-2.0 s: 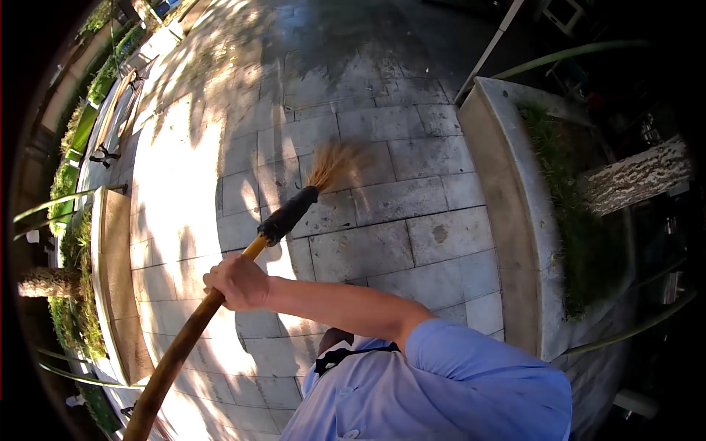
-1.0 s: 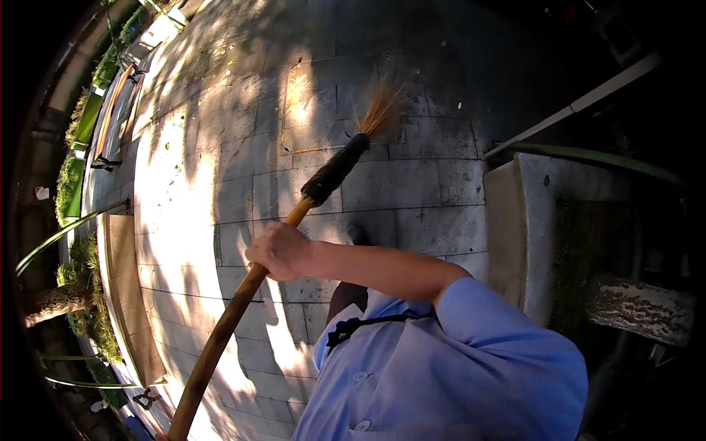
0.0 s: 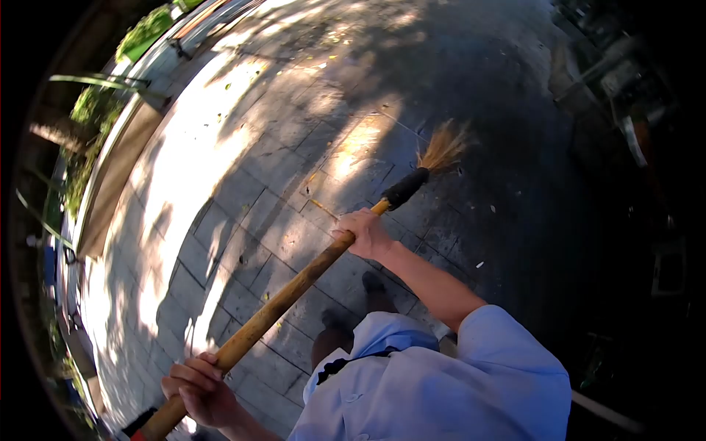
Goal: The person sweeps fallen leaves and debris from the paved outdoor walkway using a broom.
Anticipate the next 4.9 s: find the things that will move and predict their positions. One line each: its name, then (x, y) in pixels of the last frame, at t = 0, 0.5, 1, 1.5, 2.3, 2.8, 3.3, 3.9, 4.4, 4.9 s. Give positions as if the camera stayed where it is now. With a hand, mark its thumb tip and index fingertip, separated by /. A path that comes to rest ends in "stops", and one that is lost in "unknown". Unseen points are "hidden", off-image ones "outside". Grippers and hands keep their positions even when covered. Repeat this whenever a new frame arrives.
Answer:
straw broom with wooden handle: (342, 243) (334, 402) outside (339, 438) outside (255, 334) (193, 301) (164, 247) (130, 215) (105, 222)
left hand: (184, 389)/(196, 389) outside unknown
right hand: (340, 234)/(350, 232) (351, 344)/(358, 338) outside (352, 411)/(349, 410) outside (285, 299)/(282, 300) (221, 284)/(218, 284) (205, 239)/(204, 236) (138, 243)/(139, 243) (123, 242)/(125, 244)

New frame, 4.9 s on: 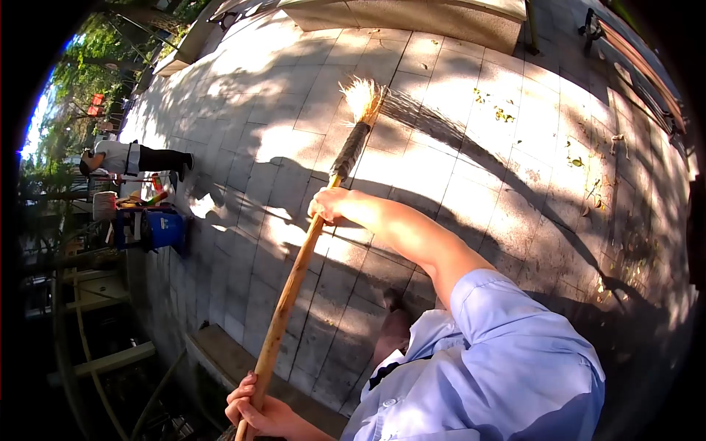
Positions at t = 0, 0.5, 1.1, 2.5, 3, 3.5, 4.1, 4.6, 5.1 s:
straw broom with wooden handle: (317, 225) (478, 239) (462, 234) hidden (301, 7) (267, 5) (407, 14) (467, 62) (491, 61)
left hand: (231, 407)/(241, 403) (309, 312)/(314, 320) (211, 247)/(224, 255) unknown
right hand: (318, 217)/(318, 219) (469, 237)/(473, 237) (485, 233)/(493, 236) unknown

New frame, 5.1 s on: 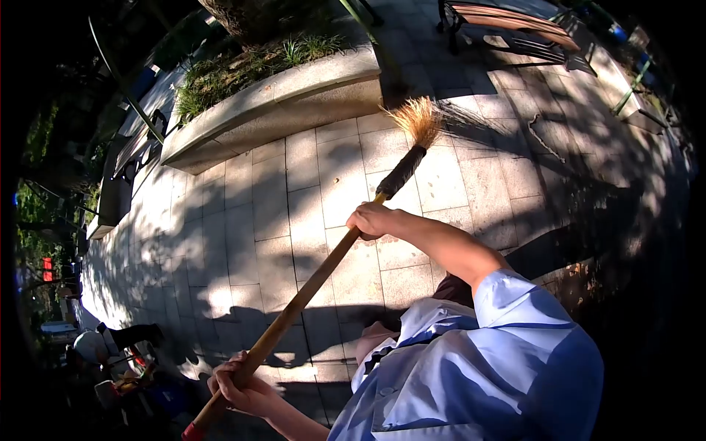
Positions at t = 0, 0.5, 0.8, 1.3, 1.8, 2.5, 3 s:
straw broom with wooden handle: (349, 239) (465, 153) (408, 91) (441, 103) (542, 121) (619, 151) (621, 145)
left hand: (217, 374)/(228, 375) (174, 438)/(186, 433) (395, 113)/(370, 132) (288, 66)/(287, 74) unknown
right hand: (358, 229)/(360, 231) (425, 193)/(429, 189) (392, 109)/(396, 110) (445, 139)/(454, 140) unknown

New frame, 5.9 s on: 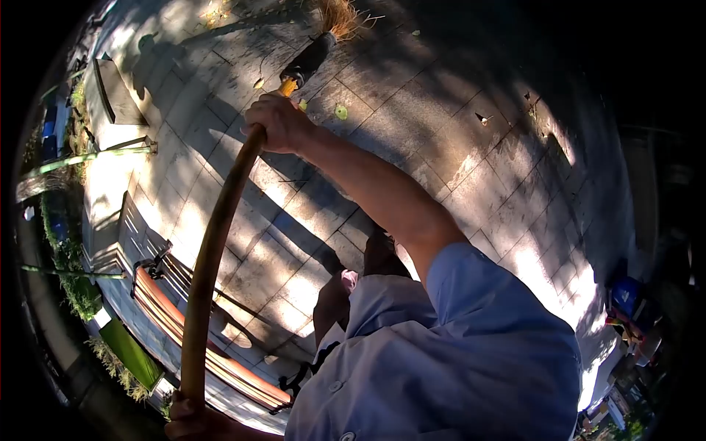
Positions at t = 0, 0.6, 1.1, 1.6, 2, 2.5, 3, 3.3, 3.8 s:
straw broom with wooden handle: (256, 141) (512, 247) (519, 156) (540, 92) (588, 135) (533, 3) (504, 13) outside outside
left hand: (167, 393)/(172, 422) (485, 279)/(481, 276) (456, 256)/(460, 253) (476, 413)/(456, 404) (612, 133)/(610, 132) (635, 76)/(628, 79) outside unknown
right hand: (245, 135)/(256, 130) (516, 230)/(521, 234) (496, 162)/(499, 157) (520, 118)/(526, 114) (567, 137)/(571, 138) (482, 13)/(488, 12) (473, 45)/(478, 43) (362, 33)/(365, 30) outside

